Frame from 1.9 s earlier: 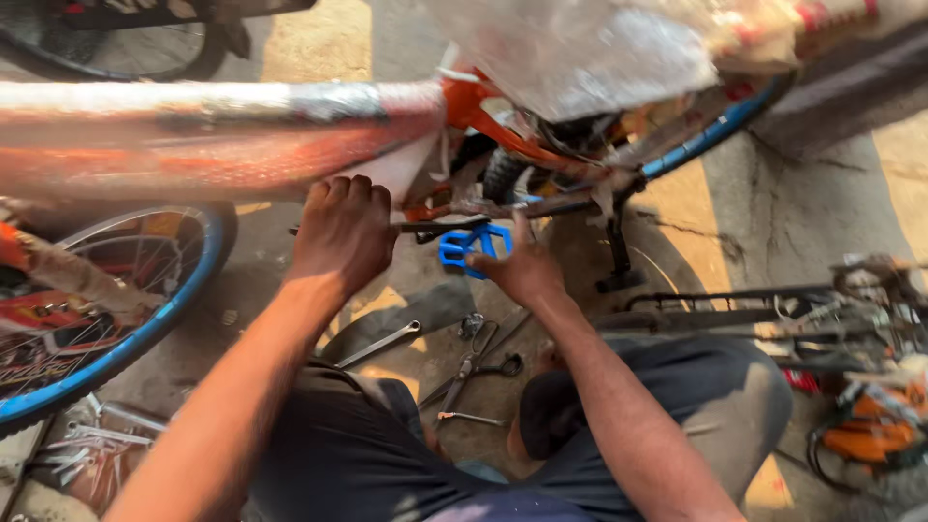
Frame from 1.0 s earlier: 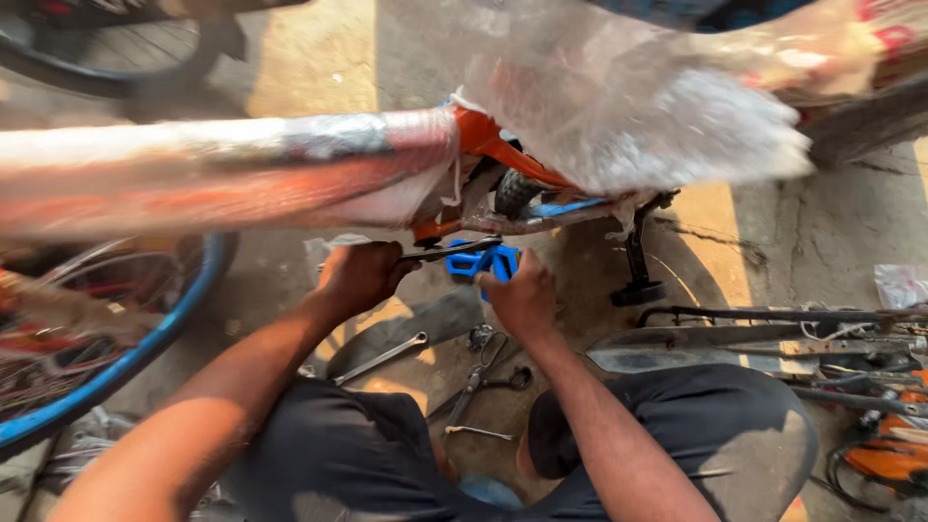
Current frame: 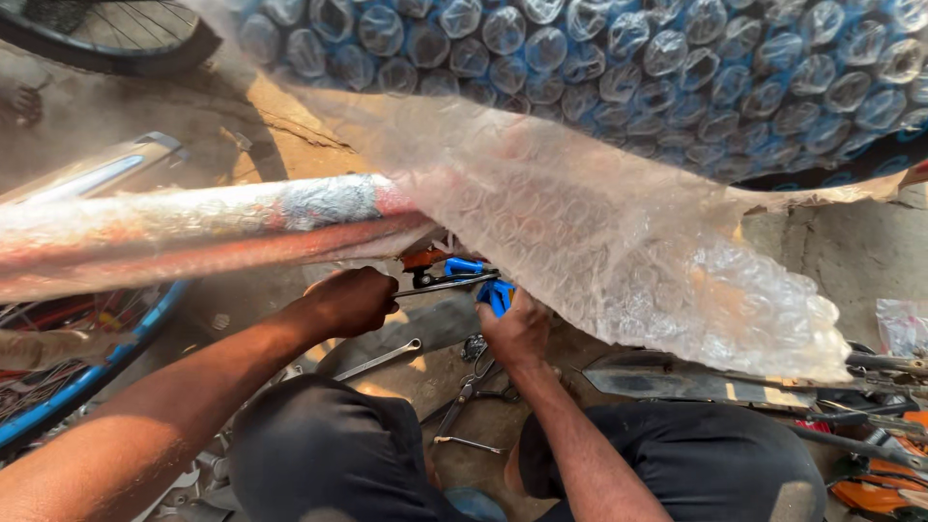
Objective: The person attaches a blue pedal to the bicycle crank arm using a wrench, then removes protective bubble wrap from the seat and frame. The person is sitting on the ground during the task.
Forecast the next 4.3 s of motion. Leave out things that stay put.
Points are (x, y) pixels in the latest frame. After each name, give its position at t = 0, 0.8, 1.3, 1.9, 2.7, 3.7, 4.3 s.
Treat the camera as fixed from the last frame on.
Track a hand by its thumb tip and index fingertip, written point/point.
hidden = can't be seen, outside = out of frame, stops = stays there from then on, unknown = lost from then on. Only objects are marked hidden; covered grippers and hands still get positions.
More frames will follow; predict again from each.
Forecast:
orange wrapped children's bicycle: (399, 218) (399, 218) (399, 218) (399, 218) (436, 139) (460, 80) (479, 83)
blue plastic pedal: (463, 268) (463, 268) (463, 268) (463, 268) (471, 241) (526, 239) (525, 252)
blue plastic pedal: (496, 297) (500, 302) (497, 293) (493, 287) (455, 269) (481, 261) (481, 261)
flat dark pedal wrench: (428, 287) (440, 295) (425, 282) (330, 297) (328, 317) stops
left hand: (396, 310)/(384, 307) (421, 312)/(410, 286) (398, 302)/(386, 300) (300, 296)/(301, 294) (415, 101)/(339, 74) (449, 49)/(402, 2) (497, 54)/outside
right hand: (478, 305)/(506, 292) (485, 308)/(509, 295) (478, 302)/(500, 290) (472, 284)/(484, 275) (443, 260)/(448, 254) (473, 259)/(488, 245) (491, 257)/(504, 249)

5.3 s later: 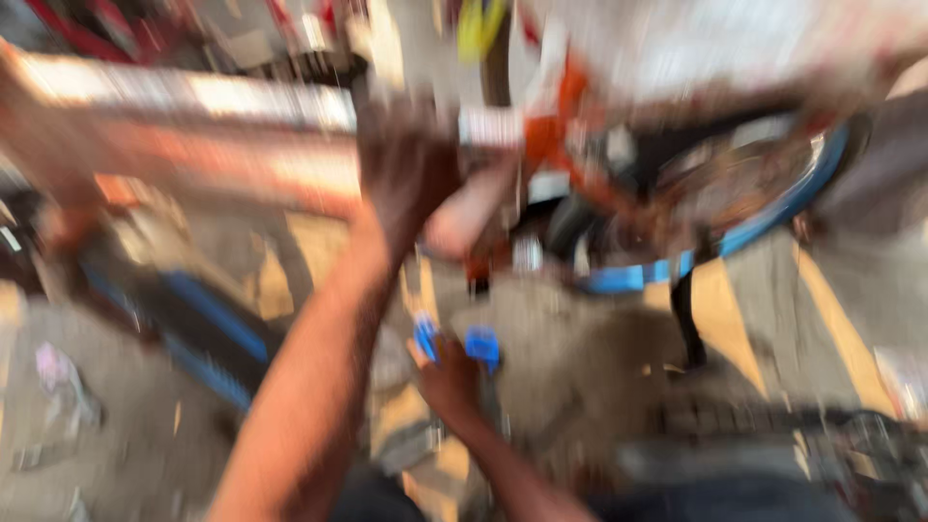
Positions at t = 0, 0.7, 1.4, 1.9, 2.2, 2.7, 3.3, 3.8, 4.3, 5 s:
orange wrapped children's bicycle: (486, 174) (323, 204) (230, 186) (456, 187) (437, 220) (355, 215) (325, 211) (379, 238) (417, 218) (462, 218)
blue plastic pedal: (425, 341) (376, 403) (376, 403) (376, 403) (376, 403) (376, 403) (376, 403) (376, 403) (376, 403) hidden
left hand: (484, 160)/(440, 131) (499, 143)/(467, 108) (492, 169)/(468, 130) (441, 180)/(419, 136) (430, 209)/(410, 166) (319, 183)/(272, 142) (95, 198)/(168, 143) (145, 229)/(182, 187) outside outside
right hand: (419, 354)/(444, 344) outside unknown

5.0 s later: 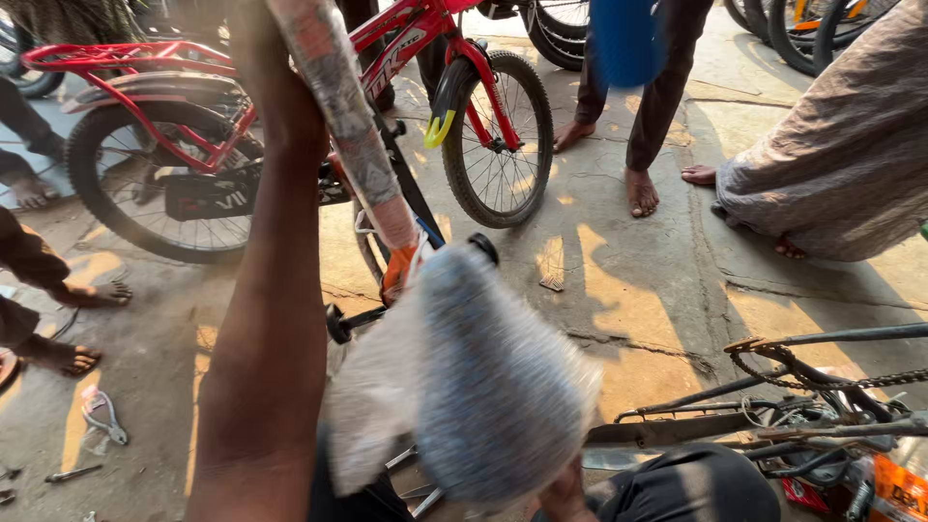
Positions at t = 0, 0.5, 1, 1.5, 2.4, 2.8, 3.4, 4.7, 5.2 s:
orange wrapped children's bicycle: (399, 239) (370, 253) (437, 231) (479, 242) (416, 258) (391, 263) stops
blue plastic pedal: (421, 361) (421, 361) (421, 361) (421, 361) (421, 361) (421, 361) (421, 361) (444, 379) (424, 334)
left hand: (291, 4)/outside (279, 61)/(260, 37) (236, 130)/(232, 118) (281, 428)/(282, 436) (177, 236)/(149, 246) (166, 245)/(150, 245) (183, 273)/(181, 270) (440, 317)/(439, 309) (418, 344)/(431, 351)
right hand: (518, 447)/(510, 443) (456, 420)/(440, 419) (461, 39)/outside (566, 63)/(585, 34) (556, 192)/(549, 185) (530, 210)/(511, 207) (512, 248)/(502, 253) (454, 377)/(457, 360) (446, 358)/(461, 342)

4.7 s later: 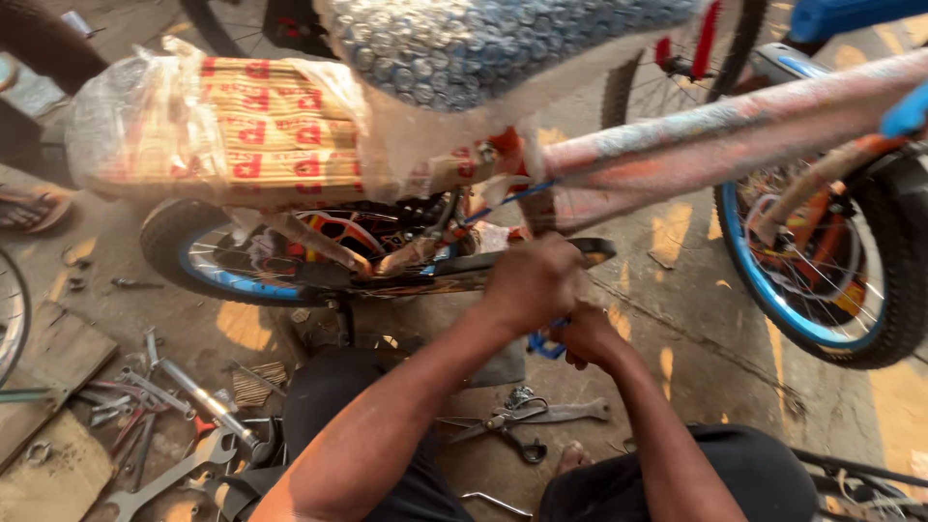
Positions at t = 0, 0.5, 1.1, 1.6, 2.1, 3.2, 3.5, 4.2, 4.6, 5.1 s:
blue plastic pedal: (547, 341) (570, 306) (547, 308) (554, 310) (502, 314) (531, 369) stops
left hand: (574, 274)/(574, 263) (518, 283)/(527, 294) (520, 286)/(528, 291) (502, 284)/(507, 292) (487, 256)/(499, 256) (523, 279)/(522, 269) (553, 224)/(530, 203) (541, 217)/(541, 210) (545, 216)/(540, 199) (533, 215)/(537, 198)
right hand: (539, 327)/(544, 307) (555, 318)/(571, 301) (518, 329)/(532, 315) (526, 322)/(542, 301) (492, 338)/(504, 286) (526, 321)/(539, 320) (524, 291)/(536, 293) (617, 250)/(641, 245) (508, 283)/(504, 291) (549, 287)/(554, 288)

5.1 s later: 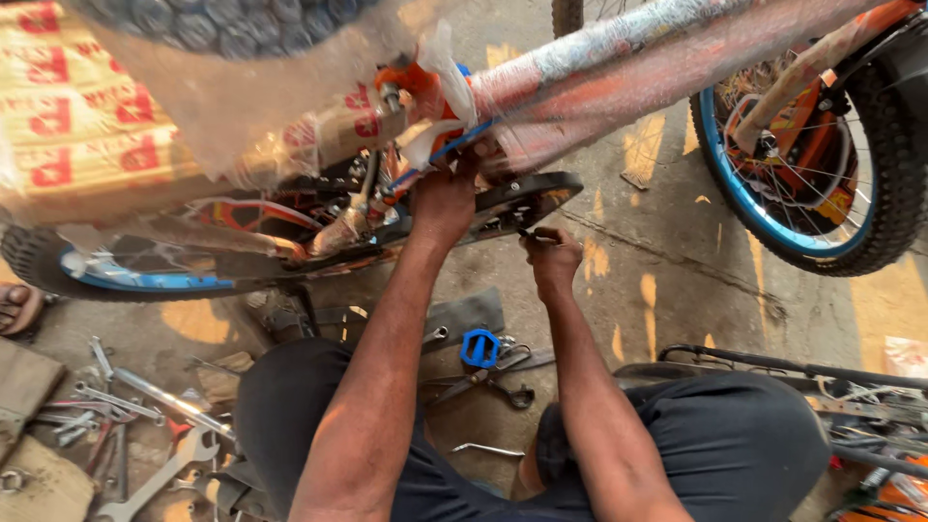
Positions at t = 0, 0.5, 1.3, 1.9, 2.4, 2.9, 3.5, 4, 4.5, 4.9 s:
orange wrapped children's bicycle: (493, 128) (492, 126) (491, 118) (488, 99) stops
blue plastic pedal: (480, 349) (480, 349) (480, 349) (482, 356) (488, 365) (603, 303) (580, 285) (518, 268) (506, 252) (476, 252)
left hand: (481, 154)/(484, 132) (474, 146)/(481, 124) (488, 128)/(472, 125) (469, 139)/(453, 121) (480, 206)/(477, 208) (567, 282)/(578, 252) (546, 230)/(559, 218) (502, 200)/(510, 206) (496, 230)/(503, 220) (494, 232)/(501, 220)
right hand: (512, 230)/(518, 230) (512, 227)/(529, 221) (463, 261)/(460, 257) (480, 343)/(486, 306) (501, 324)/(506, 319) (578, 268)/(582, 257) (578, 254)/(569, 235) (523, 260)/(524, 245) (501, 258)/(512, 257) (500, 258)/(511, 254)

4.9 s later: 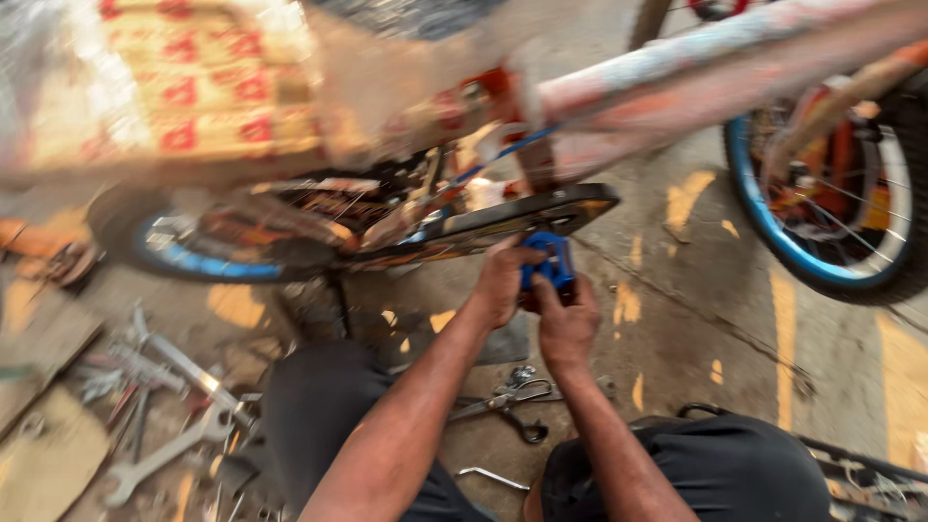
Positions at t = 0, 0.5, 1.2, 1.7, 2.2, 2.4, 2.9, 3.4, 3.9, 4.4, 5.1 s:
left hand: (537, 252)/(545, 242) (511, 233)/(528, 252) (526, 238)/(539, 247) (517, 237)/(519, 241) (528, 237)/(529, 255) (541, 243)/(543, 256) (532, 236)/(534, 250) (525, 241)/(523, 240) (539, 242)/(530, 241) (518, 234)/(525, 240) (519, 239)/(535, 248)
right hand: (540, 278)/(550, 276) (555, 274)/(542, 271) (536, 299)/(558, 267) (544, 288)/(583, 257) (564, 279)/(555, 254) (576, 273)/(551, 259) (542, 280)/(560, 257) (561, 274)/(548, 264) (536, 288)/(559, 263) (535, 282)/(552, 263) (527, 286)/(543, 266)

